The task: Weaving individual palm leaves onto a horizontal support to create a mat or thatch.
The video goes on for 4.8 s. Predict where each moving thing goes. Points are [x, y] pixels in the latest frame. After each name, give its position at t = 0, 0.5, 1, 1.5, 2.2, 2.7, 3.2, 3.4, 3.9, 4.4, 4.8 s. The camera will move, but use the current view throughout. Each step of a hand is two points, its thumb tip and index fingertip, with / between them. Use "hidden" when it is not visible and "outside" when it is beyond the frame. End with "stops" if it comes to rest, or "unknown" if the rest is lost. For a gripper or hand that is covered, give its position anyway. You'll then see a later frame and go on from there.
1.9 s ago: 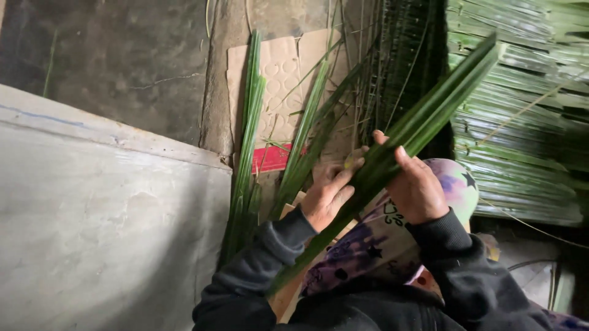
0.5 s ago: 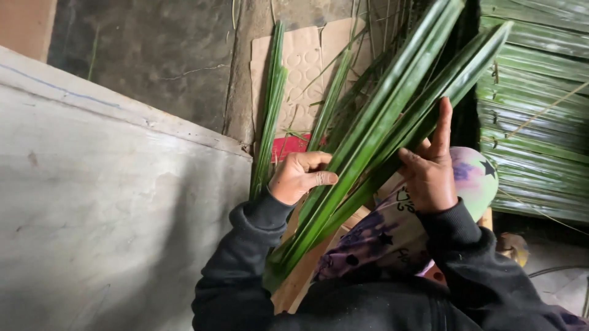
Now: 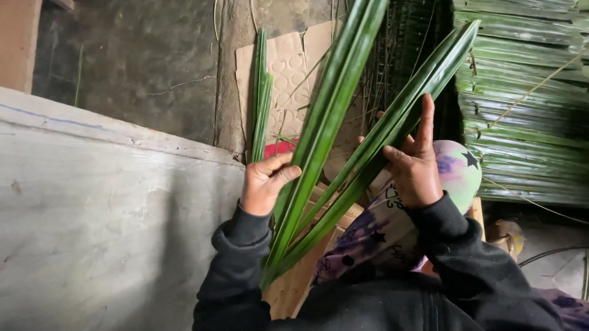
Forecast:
bunch of green palm leaves: [354, 156] [369, 158] [365, 152] [367, 147] [367, 146] [341, 125] [414, 174] [421, 182] [434, 192] [431, 185] [424, 186]
narrow palm leaf: [312, 120] [312, 120] [312, 120] [312, 120] [312, 120] [312, 120] [312, 120] [312, 120] [318, 111] [320, 102] [320, 89]
short light-green palm leaf: [260, 138] [260, 138] [260, 138] [260, 138] [260, 138] [260, 138] [260, 138] [260, 138] [260, 138] [260, 138] [273, 138]
left hand: [310, 172]/[303, 155] [339, 188]/[335, 164] [346, 183]/[339, 164] [339, 178]/[336, 162] [340, 177]/[335, 169] [315, 169]/[309, 168] [373, 201]/[369, 194] [319, 157]/[323, 152] [308, 165]/[302, 155] [309, 162]/[307, 159] [272, 173]/[263, 168]
right hand: [384, 149]/[434, 100] [385, 152]/[430, 107] [384, 160]/[414, 111] [379, 157]/[414, 115] [374, 159]/[377, 131] [417, 179]/[435, 140] [404, 184]/[396, 163] [423, 177]/[409, 159] [447, 180]/[431, 166] [443, 175]/[428, 163] [441, 174]/[427, 161]

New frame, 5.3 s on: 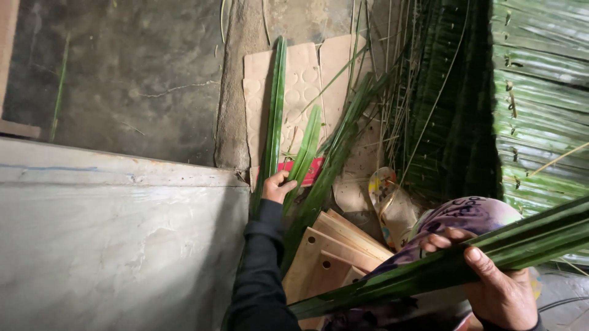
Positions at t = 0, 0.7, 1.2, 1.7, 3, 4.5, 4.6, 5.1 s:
bunch of green palm leaves: [451, 267] [458, 272] [455, 267] [447, 276] [469, 279] [428, 262] [428, 264] [414, 249]
short light-green palm leaf: [300, 165] [337, 165] [337, 165] [337, 165] hidden hidden hidden hidden
long broad palm leaf: [271, 156] [275, 161] [269, 162] [289, 146] [333, 147] [403, 210] [405, 210] [412, 225]
left hand: [295, 184]/[294, 176] [276, 188]/[267, 179] [269, 183]/[264, 177] [271, 192]/[277, 190] [320, 170]/[318, 161] [333, 291]/[332, 258] [331, 292]/[332, 259] [330, 300]/[335, 267]
right hand: [474, 255]/[453, 234] [485, 259]/[467, 236] [479, 255]/[460, 236] [474, 263]/[453, 241] [483, 273]/[461, 250] [446, 250]/[428, 233] stops

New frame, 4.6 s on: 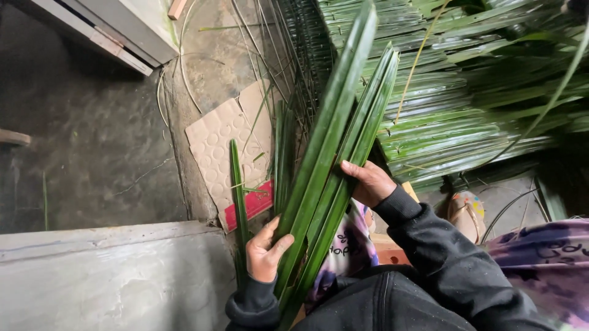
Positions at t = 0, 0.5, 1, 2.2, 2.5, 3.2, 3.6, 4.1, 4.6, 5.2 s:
bunch of green palm leaves: [341, 181] [331, 178] [331, 178] [336, 175] [350, 166] [275, 148] [246, 142] [248, 119] [432, 97] [400, 184]
long broad palm leaf: [318, 156] [324, 164] [324, 167] [328, 161] [340, 152] hidden hidden hidden hidden hidden
palm thatch panel on a wooden slat: [446, 87] [446, 87] [446, 87] [446, 87] [446, 87] [434, 89] [416, 84] [422, 56] [423, 45] [452, 59]
left hand: [291, 241]/[283, 218] [296, 249]/[289, 223] [299, 249]/[292, 228] [302, 248]/[291, 227] [313, 256]/[311, 227] [276, 221]/[271, 221] [258, 212]/[251, 214] [255, 191]/[248, 196] [323, 161]/[308, 156] [384, 207]/[379, 192]
right hand: [345, 165]/[332, 162] [345, 166]/[334, 163] [344, 166]/[332, 162] [336, 180]/[331, 174] [337, 198]/[333, 188] [417, 202]/[415, 211] [402, 187]/[395, 195] [382, 168]/[382, 176] [399, 174]/[401, 166] [423, 176]/[429, 164]

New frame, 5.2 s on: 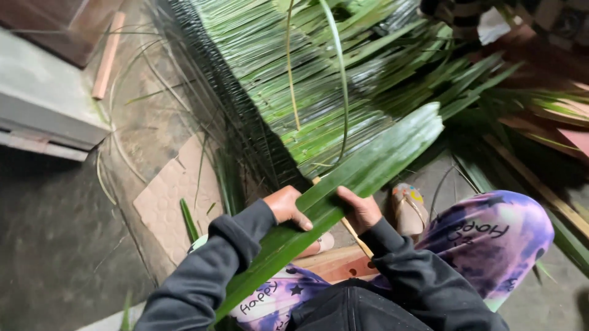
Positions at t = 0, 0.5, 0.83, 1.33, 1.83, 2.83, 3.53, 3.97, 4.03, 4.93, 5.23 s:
bunch of green palm leaves: [322, 204] [320, 201] [316, 201] [316, 195] [317, 199] [317, 195] [334, 190] [340, 187] [339, 187] [355, 170] [354, 174]
left hand: [312, 231]/[307, 216] [308, 214]/[304, 207] [305, 210]/[301, 202] [304, 203]/[293, 194] [353, 248]/[350, 237] [301, 205]/[291, 205] [322, 185]/[312, 191] [326, 187]/[314, 191] [326, 186]/[315, 190] [316, 184]/[308, 185] [318, 184]/[310, 185]
right hand: [338, 192]/[344, 178] [335, 183]/[348, 177] [335, 182]/[344, 183] [331, 180]/[338, 180] [333, 181]/[339, 181] [328, 179]/[335, 181] [330, 181]/[336, 186] [327, 187]/[341, 197] [325, 186]/[343, 201] [356, 148]/[371, 157] [356, 152]/[372, 158]

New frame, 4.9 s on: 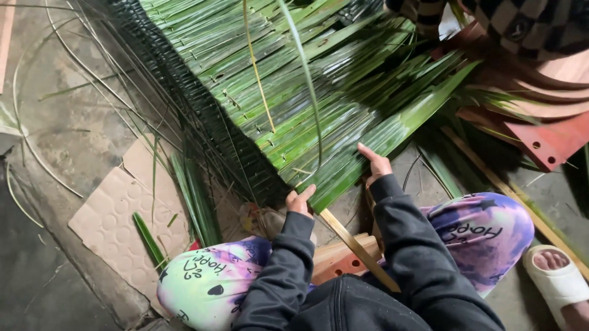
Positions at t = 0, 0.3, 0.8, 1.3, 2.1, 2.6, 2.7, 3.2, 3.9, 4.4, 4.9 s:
bunch of green palm leaves: [354, 165] [352, 169] [353, 184] [350, 174] [349, 170] [345, 171] [346, 171] [351, 168] [351, 160] [352, 160] [346, 162]
thin yellow-green stitching strip: [255, 66] [255, 66] [255, 66] [255, 66] [255, 66] [255, 66] [255, 66] [255, 66] [266, 60] [162, 105] [376, 219]
left hand: [315, 184]/[305, 185] [317, 183]/[306, 185] [300, 183]/[307, 192] [297, 182]/[303, 188] [303, 189]/[303, 188] [310, 181]/[301, 186] [312, 180]/[302, 183] [311, 177]/[302, 181] [283, 117]/[277, 116] [261, 118]/[259, 119] [306, 172]/[303, 173]
right hand: [355, 142]/[367, 149] [354, 146]/[368, 151] [371, 159]/[387, 174] [365, 150]/[377, 159] [367, 141]/[370, 151] [364, 134]/[377, 152] [363, 134]/[376, 152] [325, 169]/[329, 176] stops

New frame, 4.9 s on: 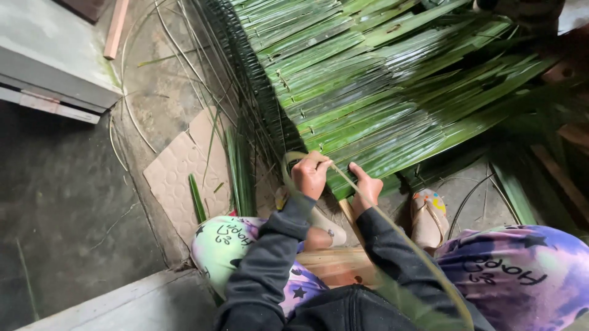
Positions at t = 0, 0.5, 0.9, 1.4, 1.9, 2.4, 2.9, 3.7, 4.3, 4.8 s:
thin yellow-green stitching strip: [391, 223] [394, 231] [393, 218] [386, 223] [383, 224] [376, 210] [376, 210] [376, 210] [385, 210] [385, 208]
left hand: [331, 162]/[328, 162] [331, 163]/[330, 168] [333, 166]/[331, 168] [331, 170]/[328, 170] [330, 168]/[325, 171] [311, 178]/[311, 180] [325, 208]/[330, 206] [332, 200]/[335, 194] [338, 199]/[340, 191] [328, 190]/[335, 187]

